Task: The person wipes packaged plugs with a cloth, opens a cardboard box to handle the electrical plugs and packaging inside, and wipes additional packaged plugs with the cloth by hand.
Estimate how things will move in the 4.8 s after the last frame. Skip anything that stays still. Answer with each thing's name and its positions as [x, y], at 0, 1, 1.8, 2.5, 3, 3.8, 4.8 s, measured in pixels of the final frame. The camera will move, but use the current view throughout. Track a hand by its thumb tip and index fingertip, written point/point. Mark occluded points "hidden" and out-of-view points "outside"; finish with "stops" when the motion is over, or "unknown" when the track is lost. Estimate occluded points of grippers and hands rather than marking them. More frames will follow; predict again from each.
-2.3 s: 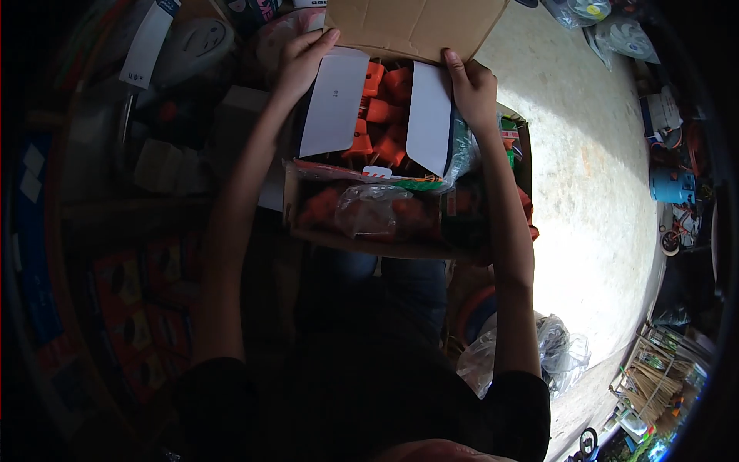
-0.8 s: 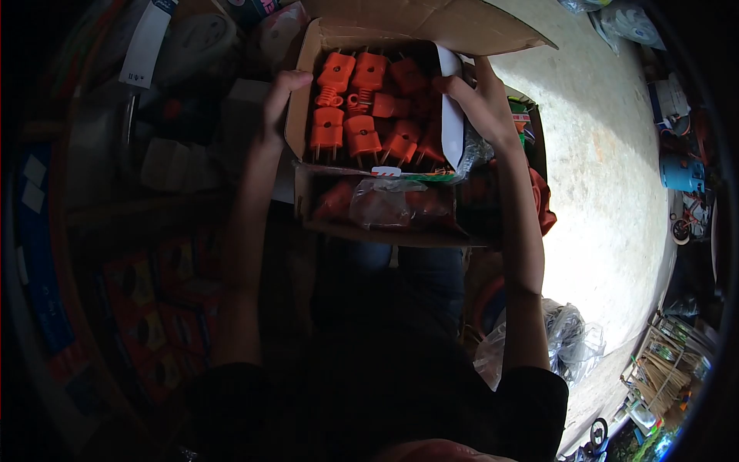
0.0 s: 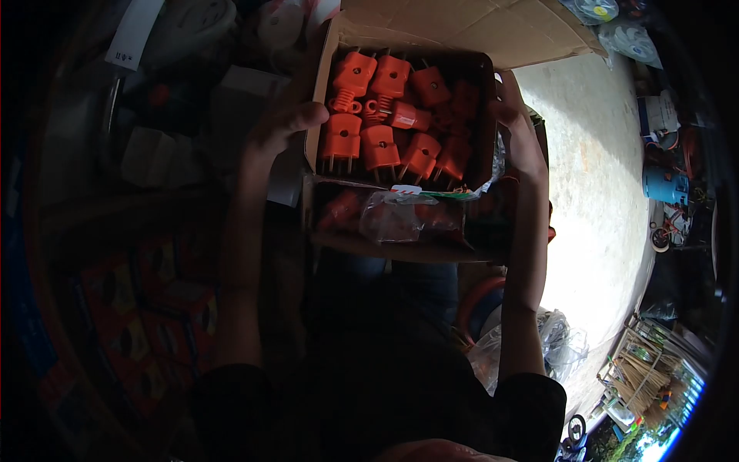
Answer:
orange and white box of plugs: [402, 115] [412, 102] [401, 100] [403, 105] [404, 113] [403, 105] [406, 118]
clear bag of orange plugs: [393, 217] [393, 217] [393, 217] [393, 217] [377, 204] [404, 197] [400, 207]
left hand: [284, 115]/[310, 66] [350, 139]/[349, 31] [306, 113]/[323, 90] [375, 105]/[376, 38] [374, 127]/[396, 87] [374, 134]/[346, 82] [375, 224]/[387, 177]
right hand: [500, 108]/[488, 57] [493, 98]/[473, 96] [478, 136]/[497, 70] [453, 135]/[480, 77] [430, 222]/[427, 207] [483, 157]/[489, 116] [443, 204]/[441, 193]

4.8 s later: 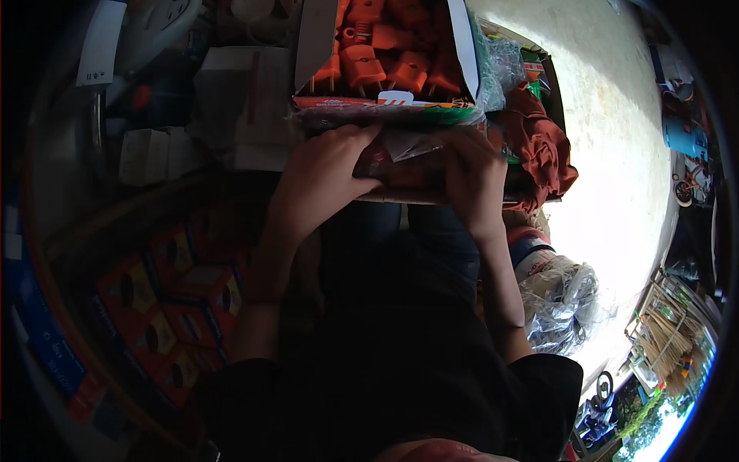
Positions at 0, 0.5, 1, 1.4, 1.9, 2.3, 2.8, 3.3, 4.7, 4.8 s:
orange and white box of plugs: [387, 52] [387, 52] [387, 52] [387, 52] [387, 52] [387, 52] [387, 52] [426, 60] [391, 44] [387, 43]
clear bag of orange plugs: [398, 156] [409, 156] [410, 151] [415, 158] [395, 155] stops
red cloth: [538, 144] [538, 144] [538, 144] [538, 144] [560, 170] [544, 182] [580, 184] [590, 173] stops
clear plastic wrapper with green label: [497, 67] [497, 67] [497, 67] [497, 67] [522, 89] [504, 23] outside [523, 38] [478, 54] [489, 54]
left hand: [374, 178]/[380, 125] [364, 166]/[357, 161] [363, 142]/[365, 134] [390, 175]/[398, 153] [536, 105]/[568, 76] [525, 35]/[516, 23] outside [516, 43]/[466, 3] [454, 36]/[452, 44] [450, 36]/[445, 44]
right hand: [448, 148]/[443, 136] [490, 127]/[473, 118] [469, 138]/[455, 133] [531, 147]/[551, 124] [587, 181]/[593, 175] [560, 176]/[564, 152] [567, 161]/[582, 148] [508, 66]/[508, 53] [502, 51]/[508, 54] [518, 46]/[512, 47]

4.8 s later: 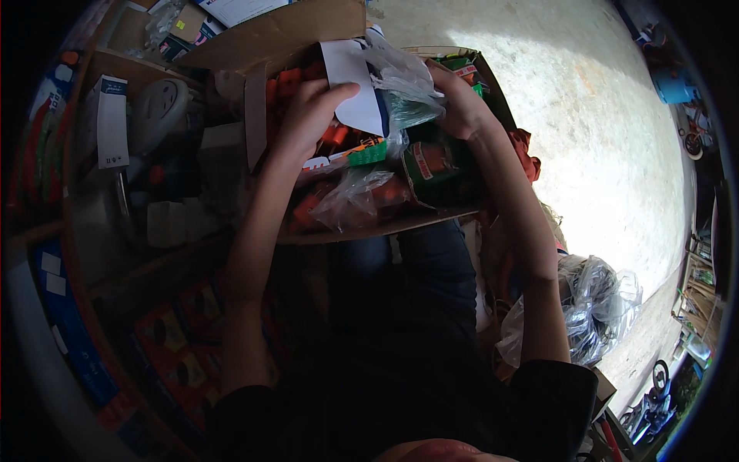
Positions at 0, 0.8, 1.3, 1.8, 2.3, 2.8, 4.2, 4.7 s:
clear plastic wrapper with green label: [402, 83] [390, 75] [394, 81] [394, 97] [392, 95] [395, 109] [390, 119] [396, 113]
left hand: [353, 85]/[358, 91] [352, 87]/[359, 91] [348, 88]/[354, 90] [358, 88]/[361, 93] [353, 88]/[359, 90] [358, 89]/[364, 92] [348, 93]/[352, 95] [188, 146]/[199, 127]
right hand: [409, 67]/[414, 69] [406, 85]/[410, 42] [404, 59]/[397, 54] [391, 87]/[395, 78] [397, 100]/[393, 86] [401, 126]/[410, 105] [382, 112]/[392, 100] [402, 76]/[402, 76]

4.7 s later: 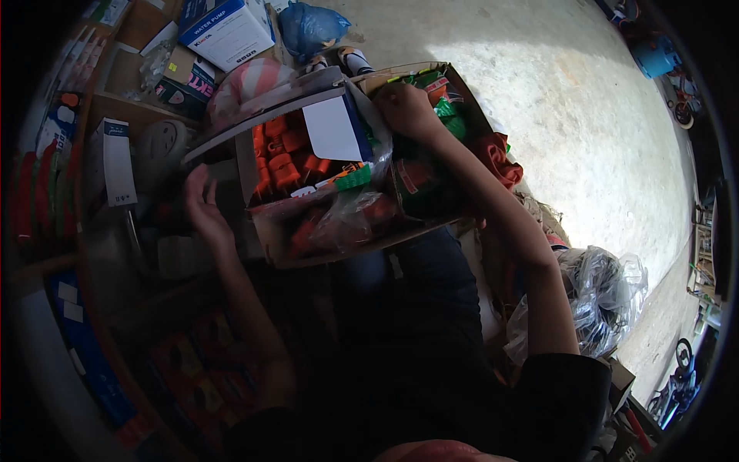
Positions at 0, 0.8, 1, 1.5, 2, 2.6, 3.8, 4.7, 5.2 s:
orange and white box of plugs: [303, 150] [296, 138] [295, 141] [282, 148] [275, 168] [281, 161] [281, 161] [281, 161] [285, 151]
large shallow cardboard box: [372, 167] [372, 167] [372, 167] [372, 167] [372, 167] [378, 176] [378, 170] [383, 174] [387, 167]
red cloth: [497, 162] [497, 162] [497, 162] [489, 176] [492, 182] [510, 161] [508, 167] [514, 170] [491, 153]
left hand: [191, 184]/[199, 166] [222, 181]/[231, 165] [234, 157]/[237, 141] [236, 212]/[217, 179] [183, 81]/[189, 71] [224, 235]/[217, 216] [247, 254]/[249, 244] [260, 232]/[254, 216] [257, 231]/[253, 213]
right hand: [377, 100]/[377, 100] [378, 110]/[374, 102] [374, 119]/[376, 118] [467, 130]/[471, 89] [471, 211]/[493, 157] [518, 158]/[537, 140] [522, 185]/[520, 170] [528, 166]/[534, 145] [504, 131]/[510, 129]

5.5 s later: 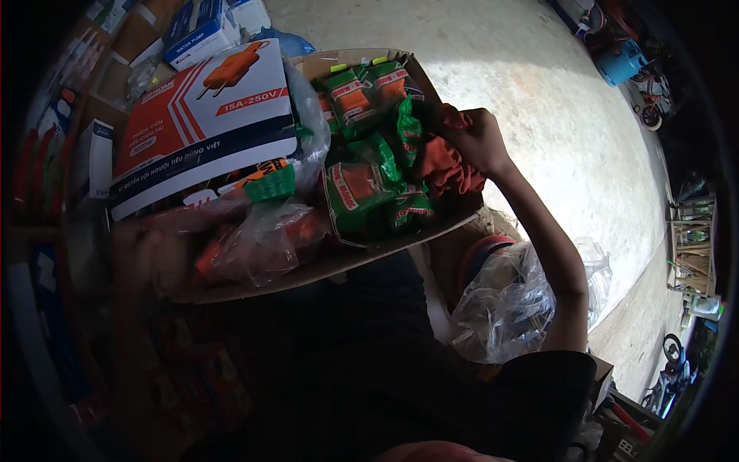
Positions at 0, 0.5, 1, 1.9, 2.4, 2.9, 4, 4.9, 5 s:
orange and white box of plugs: [208, 133] [187, 172] [228, 150] [250, 11] [299, 87] stops
large shallow cardboard box: [312, 179] [308, 179] [326, 174] [323, 29] [325, 100] [332, 101] [341, 106] stops
clear bag of orange plugs: [263, 243] [272, 251] [300, 242] [293, 77] [318, 137] [314, 135] [313, 125] stops
red cloth: [448, 156] [463, 130] [479, 123] [493, 22] [403, 96] [394, 110] [387, 126] [392, 56] [409, 61]
clear plastic wrapper with green label: [308, 125] [280, 134] [345, 111] outside [346, 86] [339, 94] [337, 89] hidden hidden
green packaged plug: [360, 182] [359, 172] [400, 164] [402, 31] [368, 114] [357, 120] [360, 126] [355, 73] [365, 63]
left hand: [156, 246]/[161, 237] [173, 257]/[170, 246] [175, 245]/[186, 216] [194, 113]/[205, 100] [239, 124]/[244, 119] [259, 114]/[263, 111] [348, 124]/[354, 109] [358, 44]/[364, 48] [352, 33]/[360, 40]
right hand: [445, 129]/[448, 128] [447, 87]/[454, 89] [467, 86]/[451, 87] [541, 184]/[531, 181] [396, 92]/[397, 91] [395, 96]/[390, 98] [389, 120]/[389, 119] [388, 47]/[401, 42] [416, 50]/[412, 44]

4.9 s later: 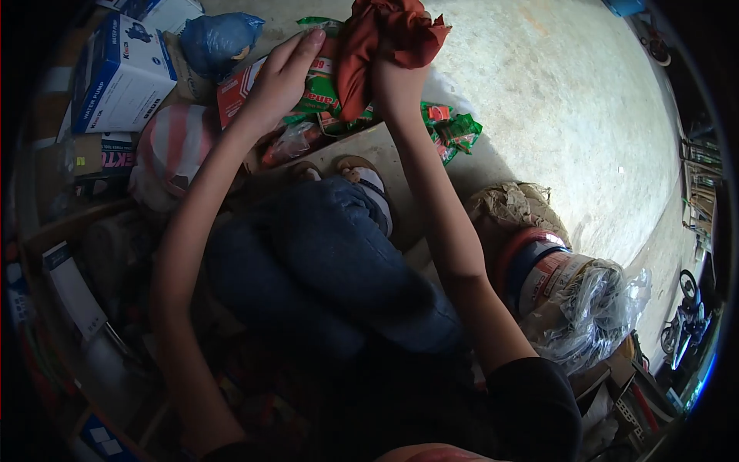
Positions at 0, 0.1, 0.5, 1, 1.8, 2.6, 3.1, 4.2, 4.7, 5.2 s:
red cloth: [387, 40] [414, 40] [428, 49] [349, 74] [407, 44] [391, 64] [438, 74] [383, 58] [460, 80] [405, 60]
green packaged plug: [323, 75] [334, 56] [347, 65] [325, 20] [312, 24] [321, 28] [380, 81] [332, 25] [386, 69] [348, 12]
left hand: [315, 34]/[327, 32] [295, 18]/[317, 20] outside [295, 14]/[348, 22] [300, 13]/[308, 29] [321, 31]/[338, 40] [332, 31]/[355, 47] [323, 24]/[318, 10] [394, 112]/[398, 61] [320, 45]/[331, 18]
right hand: [374, 26]/[397, 11] [426, 19]/[415, 8] [439, 16]/outside [321, 88]/[353, 46] [352, 74]/[358, 51] [351, 71]/[373, 44] [454, 56]/[416, 50] [347, 64]/[332, 39] [441, 61]/[411, 48] [358, 65]/[346, 59]

